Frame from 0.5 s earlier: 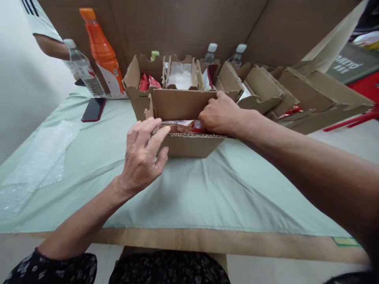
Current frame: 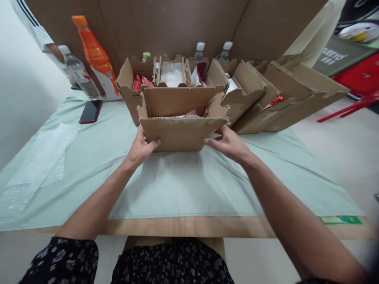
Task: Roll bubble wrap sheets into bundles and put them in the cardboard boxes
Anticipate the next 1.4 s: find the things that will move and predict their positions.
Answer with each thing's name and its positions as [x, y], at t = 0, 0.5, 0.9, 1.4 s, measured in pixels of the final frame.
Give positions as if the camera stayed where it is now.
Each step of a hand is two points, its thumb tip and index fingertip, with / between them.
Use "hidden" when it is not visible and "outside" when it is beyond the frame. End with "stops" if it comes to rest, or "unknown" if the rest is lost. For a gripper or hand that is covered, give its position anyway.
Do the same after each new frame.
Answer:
open cardboard box with snack packets: [182, 121] [159, 163] [205, 150] [180, 139]
left hand: [161, 139]/[153, 121] [141, 189]/[134, 176] [168, 185]/[167, 172] [157, 167]/[147, 150]
right hand: [202, 140]/[204, 125] [192, 178]/[193, 167] [219, 177]/[224, 177] [200, 160]/[205, 148]

